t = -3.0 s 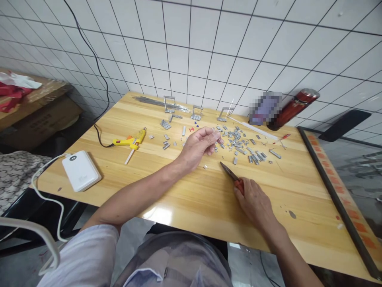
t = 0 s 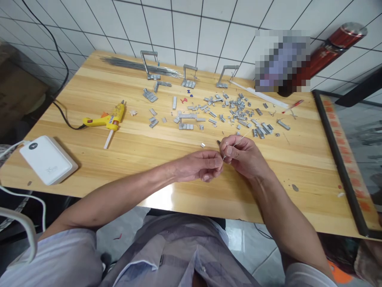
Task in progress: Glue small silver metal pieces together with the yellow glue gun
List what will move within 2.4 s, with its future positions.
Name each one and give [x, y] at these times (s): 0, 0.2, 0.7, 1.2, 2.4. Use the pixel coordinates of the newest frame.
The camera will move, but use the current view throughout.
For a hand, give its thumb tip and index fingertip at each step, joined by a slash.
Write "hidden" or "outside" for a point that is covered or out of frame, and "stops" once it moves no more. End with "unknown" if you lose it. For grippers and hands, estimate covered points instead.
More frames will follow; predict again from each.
thin metal wire: [223, 151] [223, 149] [220, 145] [217, 146] [217, 136]
left hand: [228, 161]/[216, 168] [225, 151]/[220, 162] [221, 147]/[216, 154] [222, 151]/[213, 153] [196, 155]/[194, 156]
right hand: [225, 148]/[224, 150] [224, 146]/[223, 146] [222, 140]/[224, 141] [217, 143]/[220, 142] [219, 140]/[219, 138]

